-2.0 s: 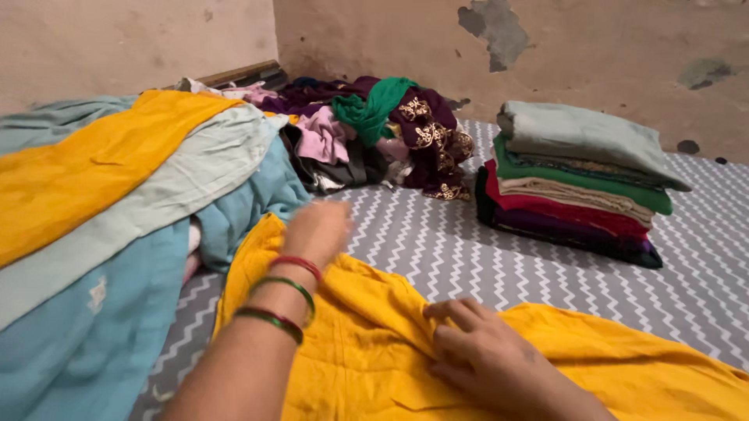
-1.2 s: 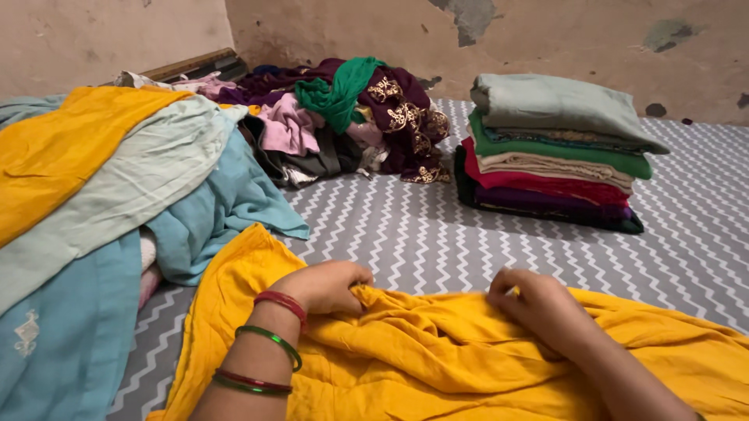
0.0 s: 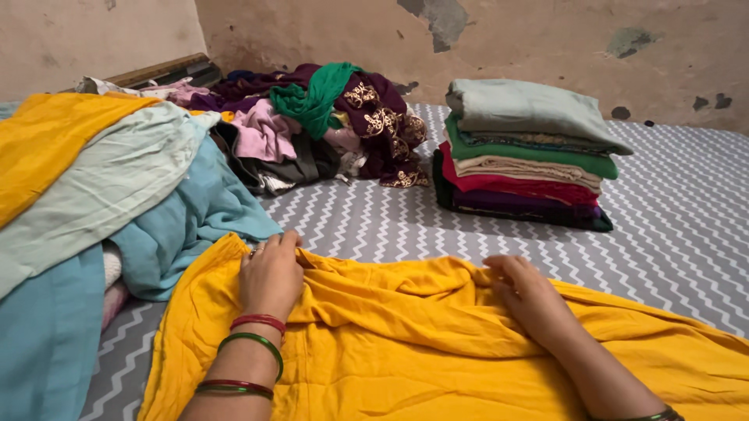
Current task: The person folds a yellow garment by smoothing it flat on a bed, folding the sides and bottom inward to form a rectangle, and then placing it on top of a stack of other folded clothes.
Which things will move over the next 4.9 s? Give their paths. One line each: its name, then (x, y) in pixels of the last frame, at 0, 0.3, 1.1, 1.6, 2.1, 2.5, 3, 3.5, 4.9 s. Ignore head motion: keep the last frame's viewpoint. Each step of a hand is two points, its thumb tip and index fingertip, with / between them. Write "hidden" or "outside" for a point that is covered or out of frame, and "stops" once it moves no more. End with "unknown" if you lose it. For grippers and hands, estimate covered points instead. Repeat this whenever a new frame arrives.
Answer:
yellow salwar trousers: (445, 363) (440, 358) (418, 342) (417, 339) (421, 348) (430, 355) (420, 347) (400, 338) (396, 339)
left hand: (291, 256)/(298, 241) (280, 249)/(278, 245) (216, 266)/(226, 257) (261, 258)/(228, 223) (268, 262)/(245, 235) (281, 261)/(252, 238) (273, 251)/(241, 235) (197, 241)/(190, 221) (187, 245)/(192, 227)
right hand: (494, 286)/(488, 267) (472, 282)/(476, 272) (393, 262)/(401, 259) (403, 249)/(405, 227) (460, 255)/(467, 271) (504, 284)/(501, 244) (430, 247)/(432, 244) (371, 224)/(372, 222) (365, 259)/(369, 247)

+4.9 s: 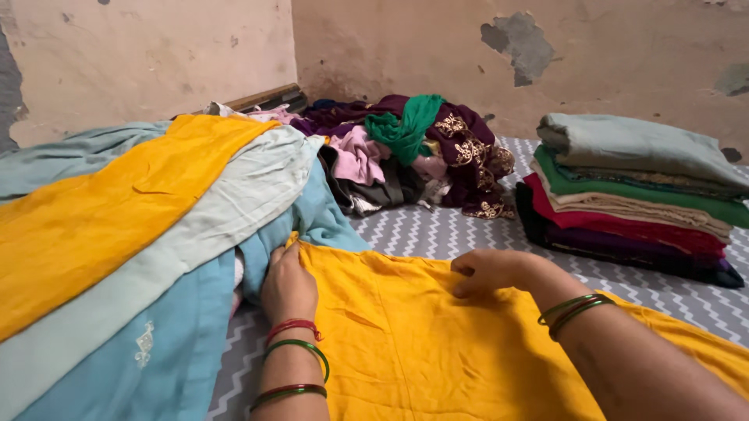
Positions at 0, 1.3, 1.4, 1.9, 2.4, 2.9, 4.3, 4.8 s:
yellow salwar trousers: (491, 380) (498, 379) (498, 379) (497, 379) (514, 383) (548, 414) outside outside
left hand: (296, 260)/(298, 243) (319, 271)/(313, 257) (308, 256)/(307, 236) (294, 247)/(300, 237) (388, 294)/(366, 259) (381, 287)/(356, 258) outside/(674, 404) (655, 380)/(656, 366)
right hand: (455, 291)/(458, 278) (465, 273)/(469, 263) (465, 273)/(468, 264) (465, 271)/(467, 267) (511, 290)/(522, 290) (687, 309)/(681, 305) outside outside

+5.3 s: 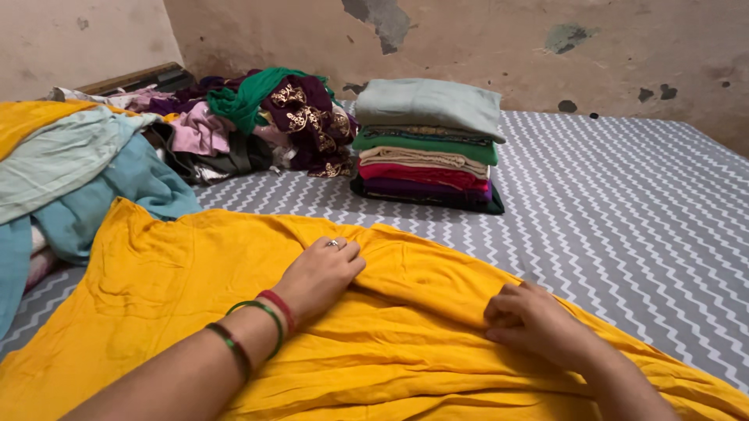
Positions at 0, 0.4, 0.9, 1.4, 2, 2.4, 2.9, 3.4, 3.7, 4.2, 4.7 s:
yellow salwar trousers: (374, 351) (374, 349) (376, 330) (378, 321) (388, 319) (384, 321) (352, 308) (348, 296) (344, 297) (344, 300) (337, 299)
left hand: (348, 276)/(351, 271) (342, 284)/(339, 279) (370, 217)/(371, 220) (414, 245)/(409, 237) (431, 227)/(431, 226) (406, 221)/(405, 217) (289, 216)/(290, 212) (279, 208)/(276, 203) (282, 213)/(276, 211) (274, 214)/(274, 200) (197, 216)/(190, 216)
right hand: (490, 333)/(487, 317) (500, 329)/(494, 319) (512, 295)/(522, 292) (530, 286)/(533, 283) (542, 280)/(549, 277) (517, 289)/(517, 285) (420, 229)/(419, 223) (394, 219)/(401, 222) (374, 229)/(380, 225) (382, 227)/(387, 221) (377, 231)/(384, 227)

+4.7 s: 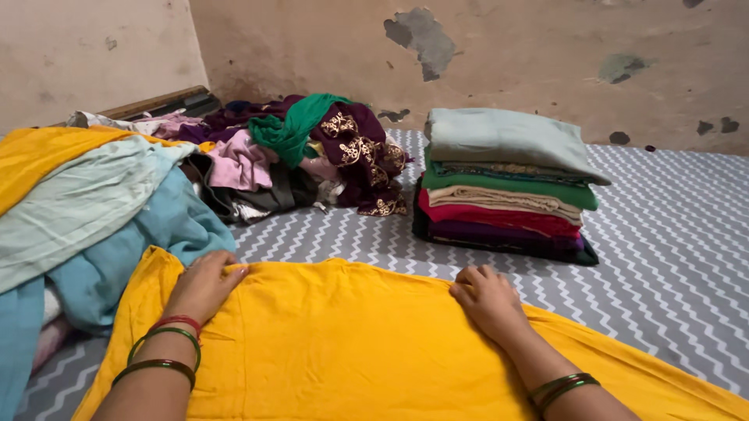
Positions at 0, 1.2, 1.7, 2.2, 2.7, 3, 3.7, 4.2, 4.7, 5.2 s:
left hand: (243, 266)/(233, 264) (383, 307)/(364, 301) (378, 315)/(379, 299) (375, 326)/(357, 314) (371, 280)/(369, 276) (368, 275)/(362, 273) (365, 263)/(362, 262) (364, 265)/(357, 267) (278, 252)/(268, 263) (323, 282)/(312, 253)
right hand: (454, 288)/(460, 283) (445, 321)/(445, 312) (448, 340)/(451, 333) (453, 346)/(457, 340) (448, 323)/(444, 308) (465, 285)/(464, 281) (460, 294)/(464, 292) (462, 278)/(468, 278) (434, 287)/(438, 289) (435, 302)/(435, 274)

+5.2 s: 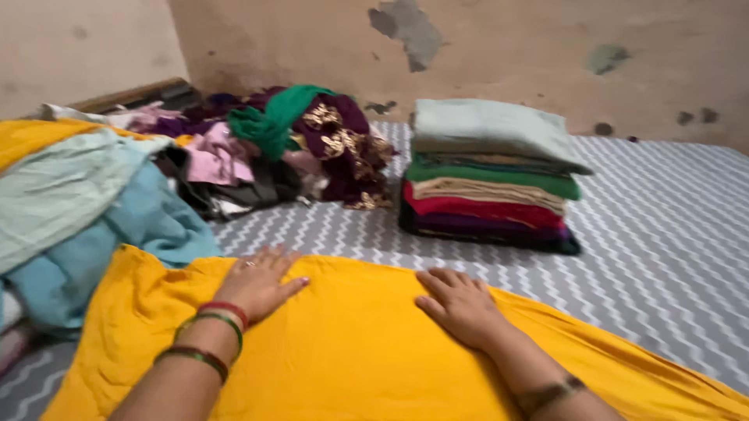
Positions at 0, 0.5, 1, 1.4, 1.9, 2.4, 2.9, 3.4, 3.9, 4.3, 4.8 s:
yellow salwar trousers: (398, 368) (413, 403) outside outside outside outside outside outside outside outside outside
left hand: (306, 281)/(295, 251) (487, 397)/(472, 323) outside outside unknown
right hand: (420, 299)/(420, 271) (583, 359)/(574, 319) outside outside unknown

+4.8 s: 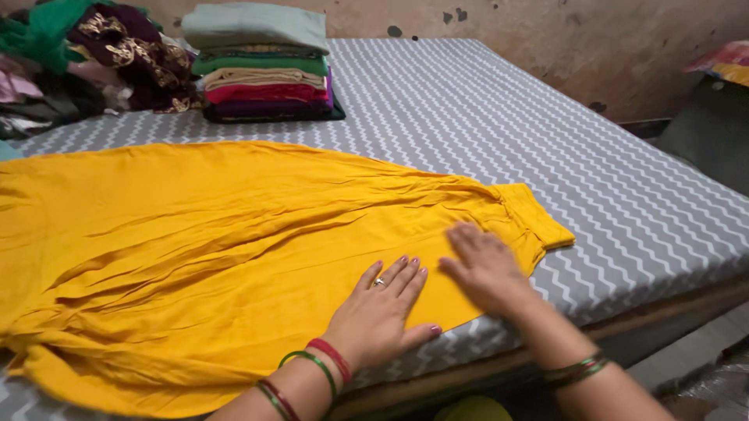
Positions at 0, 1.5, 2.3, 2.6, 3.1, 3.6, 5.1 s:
yellow salwar trousers: (246, 257) (238, 263) (241, 268) (241, 264) (228, 268) (235, 260) (235, 275)
left hand: (436, 331)/(422, 268) (293, 335)/(268, 291) (149, 413)/(141, 399) outside (281, 315)/(271, 284) (293, 327)/(270, 276) (149, 295)/(128, 261)
right hand: (446, 266)/(453, 231) (370, 279)/(383, 251) (240, 414)/(236, 393) (263, 420)/(225, 413) outside/(230, 412) (397, 276)/(414, 237) (246, 244)/(257, 211)

